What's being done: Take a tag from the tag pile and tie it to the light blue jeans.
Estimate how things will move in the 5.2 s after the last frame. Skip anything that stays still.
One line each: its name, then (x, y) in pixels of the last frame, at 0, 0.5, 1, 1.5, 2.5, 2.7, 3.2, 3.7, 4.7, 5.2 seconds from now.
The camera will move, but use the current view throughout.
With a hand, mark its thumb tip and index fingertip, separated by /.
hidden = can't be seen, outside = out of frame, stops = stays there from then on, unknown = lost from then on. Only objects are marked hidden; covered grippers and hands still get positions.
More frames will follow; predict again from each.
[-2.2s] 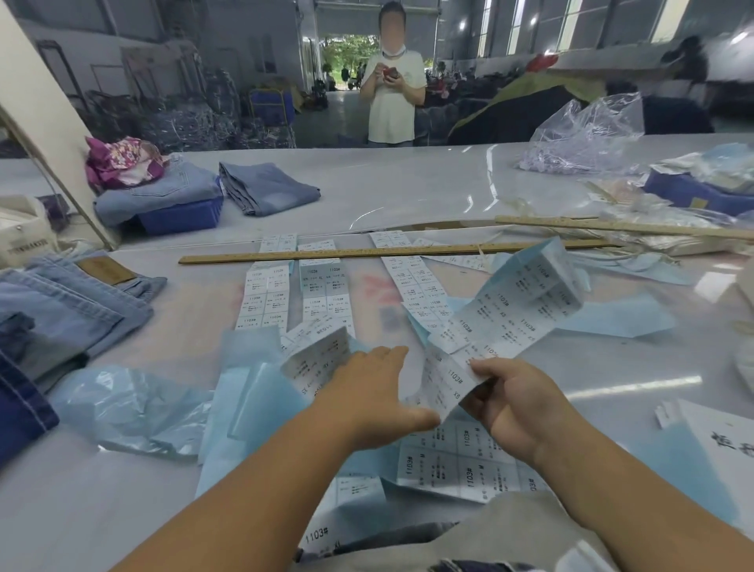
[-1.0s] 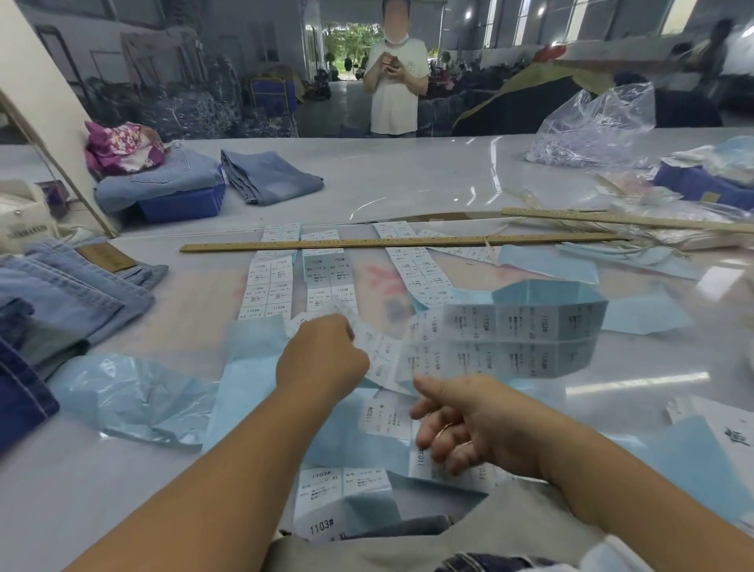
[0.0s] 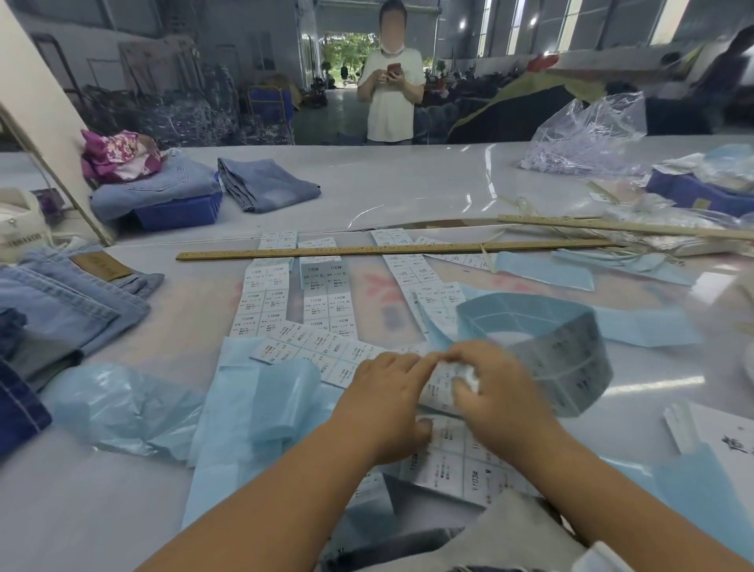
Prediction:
long blue-backed strip of sticker labels: (454, 380) (482, 383) (461, 344) (430, 360) (416, 367) (413, 365) (424, 350) (447, 357) (456, 340) (447, 342)
left hand: (430, 414)/(437, 350) (432, 406)/(425, 390) (442, 346)/(442, 346) (403, 336)/(406, 355) (435, 313)/(393, 312) (408, 350)/(407, 325) (387, 319)/(393, 307) (361, 372)/(364, 388) (432, 333)/(424, 337) (450, 335)/(428, 321)
right hand: (457, 379)/(441, 351) (552, 358)/(609, 326) (405, 451)/(396, 399) (452, 370)/(461, 343) (418, 394)/(410, 381) (437, 403)/(411, 374) (443, 371)/(434, 358) (477, 380)/(443, 326) (482, 329)/(473, 333) (453, 360)/(445, 350)

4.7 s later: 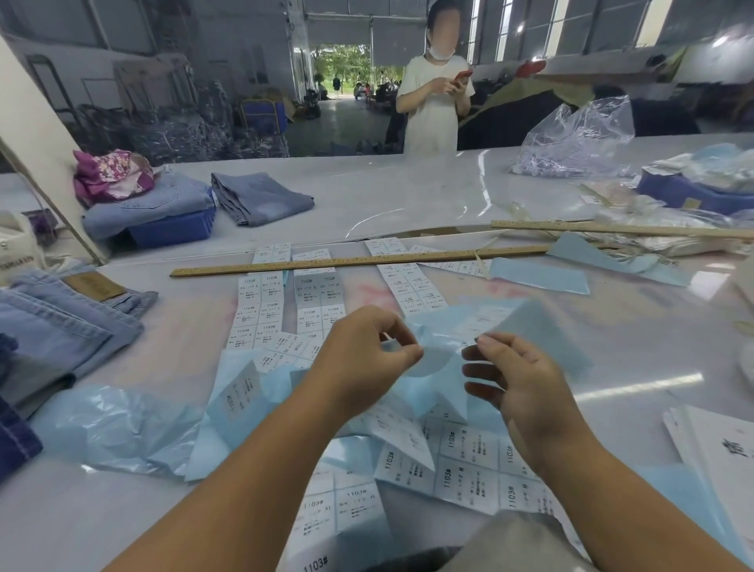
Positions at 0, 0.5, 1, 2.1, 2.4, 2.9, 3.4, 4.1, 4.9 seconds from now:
long blue-backed strip of sticker labels: (448, 354) (439, 356) (431, 401) (640, 424) stops
small size sticker: hidden (459, 331) (457, 349) (556, 289) outside outside outside outside outside
left hand: (426, 345)/(417, 350) (443, 348)/(421, 334) (440, 358)/(428, 366) (540, 316)/(548, 269) outside outside (740, 439)/(735, 460) (743, 496)/(749, 511) (734, 509)/(724, 502)
right hand: (476, 339)/(467, 343) (448, 372)/(439, 362) (441, 382)/(427, 385) (581, 333)/(568, 352) outside outside outside outside outside

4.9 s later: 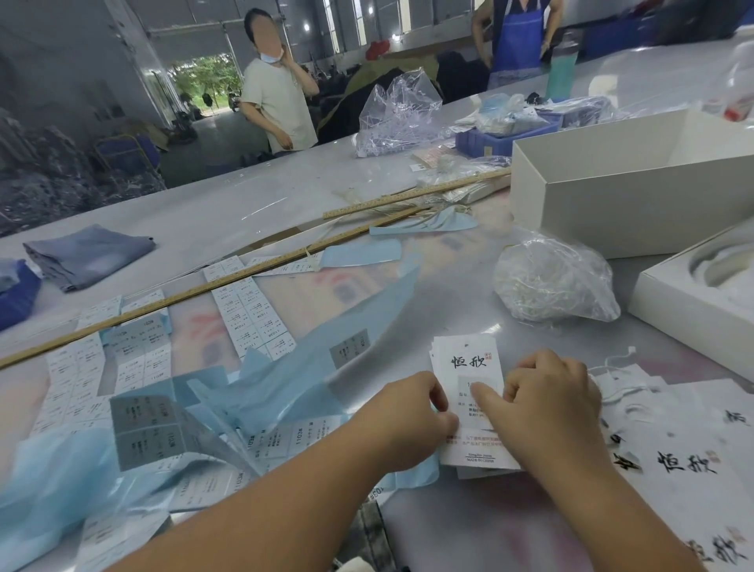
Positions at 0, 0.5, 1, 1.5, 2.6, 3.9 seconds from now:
white hang tag with black calligraphy: (474, 401) (474, 401) (476, 403) (472, 405) (479, 405) (500, 431)
white tag string: hidden hidden hidden hidden (532, 385) (525, 417)
left hand: (456, 411)/(442, 409) (455, 411)/(442, 410) (471, 421)/(435, 410) (461, 421)/(429, 429) (456, 417)/(435, 444) (482, 414)/(477, 419)
right hand: (473, 383)/(508, 415) (470, 384)/(500, 349) (475, 376)/(510, 394) (505, 386)/(508, 401) (545, 409)/(531, 407) (523, 413)/(538, 443)

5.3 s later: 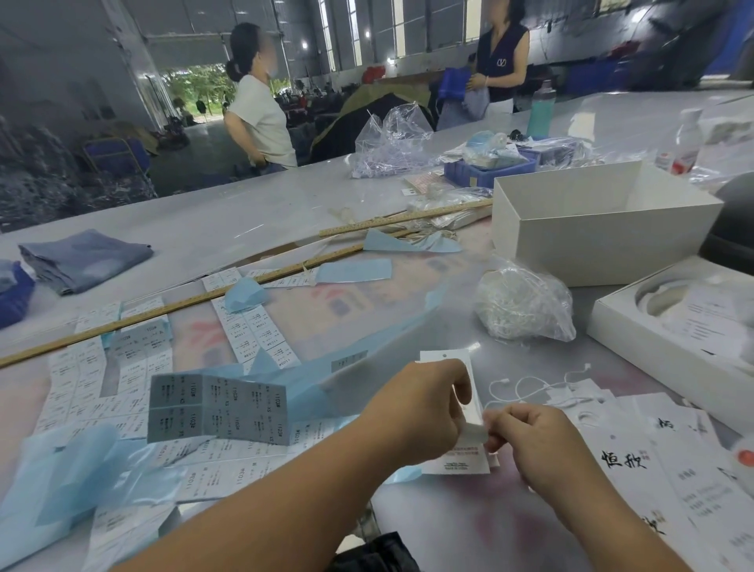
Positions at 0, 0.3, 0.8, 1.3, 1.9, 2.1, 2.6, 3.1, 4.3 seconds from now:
white hang tag with black calligraphy: (470, 427) (471, 434) (453, 358) (589, 304) hidden hidden hidden hidden hidden
white tag string: (488, 422) (483, 426) (496, 414) (518, 393) hidden hidden hidden hidden outside
left hand: (449, 413)/(465, 401) (470, 417)/(471, 421) (440, 330)/(443, 349) (468, 328)/(460, 305) unknown
right hand: (483, 411)/(484, 442) (482, 412)/(490, 452) (464, 425)/(487, 460) (570, 288)/(451, 376) unknown

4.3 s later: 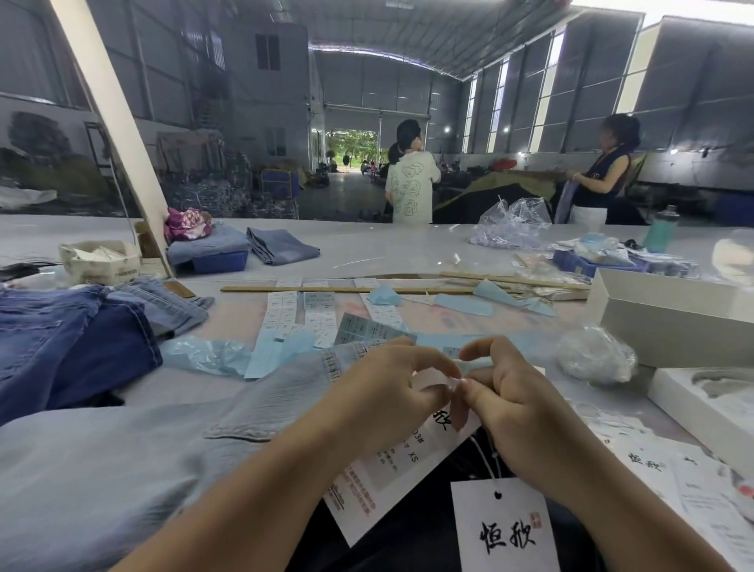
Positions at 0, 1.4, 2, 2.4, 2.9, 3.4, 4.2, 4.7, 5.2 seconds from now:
white hang tag with black calligraphy: (389, 466) (427, 446) (406, 476) (428, 477) (410, 479) (413, 477) (432, 494) (432, 498) (447, 498)
white tag string: (456, 384) (552, 434) (457, 393) (468, 394) (474, 422) hidden hidden hidden (475, 396)
left hand: (459, 382)/(467, 370) (420, 356)/(424, 369) (448, 394)/(447, 380) (453, 394)/(442, 409) (455, 410)/(455, 406) (464, 394)/(460, 394) (445, 396)/(475, 408) (457, 393)/(465, 400) (464, 373)/(471, 391)
right hand: (456, 372)/(454, 356) (548, 354)/(494, 368) (449, 394)/(459, 424) (469, 379)/(455, 389) (478, 437)/(488, 461) (478, 438)/(485, 454) (465, 424)/(466, 440) (461, 421)/(468, 431) (471, 393)/(458, 398)

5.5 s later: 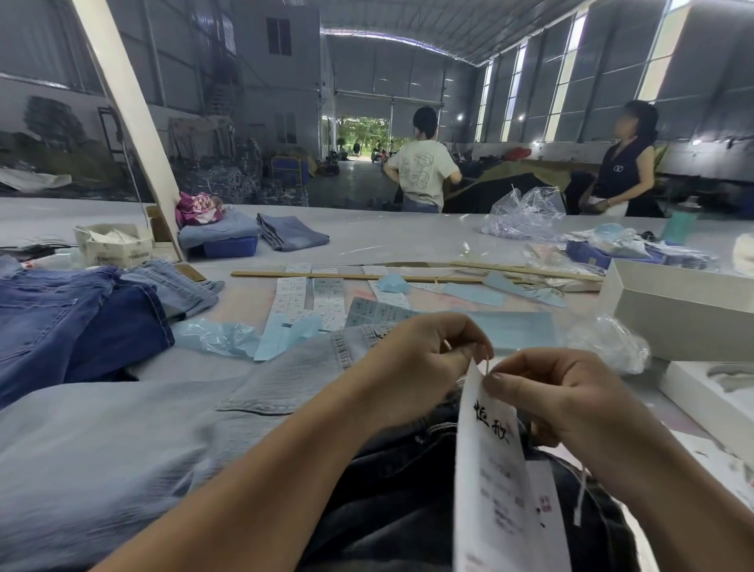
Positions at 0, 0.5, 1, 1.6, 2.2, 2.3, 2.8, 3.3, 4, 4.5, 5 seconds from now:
white hang tag with black calligraphy: (492, 484) (474, 499) (516, 506) (494, 508) (500, 505) (502, 506) (506, 507) (556, 513) (416, 464) (448, 469) (471, 478)
white tag string: (487, 368) (527, 428) (573, 525) hidden hidden hidden (459, 390) (469, 391) (512, 397) (472, 359) (461, 377)
left hand: (482, 347)/(498, 359) (474, 382)/(470, 386) (463, 381)/(457, 381) (441, 383)/(462, 380) (445, 388)/(466, 382) (449, 390)/(467, 383) (458, 391)/(457, 386) (444, 337)/(435, 349) (472, 311)/(476, 325) (443, 314)/(465, 328) (442, 351)/(465, 364)
right hand: (485, 377)/(476, 387) (477, 388)/(487, 420) (468, 400)/(467, 419) (459, 386)/(477, 417) (451, 392)/(461, 407) (452, 392)/(463, 409) (453, 390)/(464, 407) (480, 404)/(482, 396) (541, 426)/(490, 406) (487, 365)/(468, 358) (472, 340)/(460, 357)

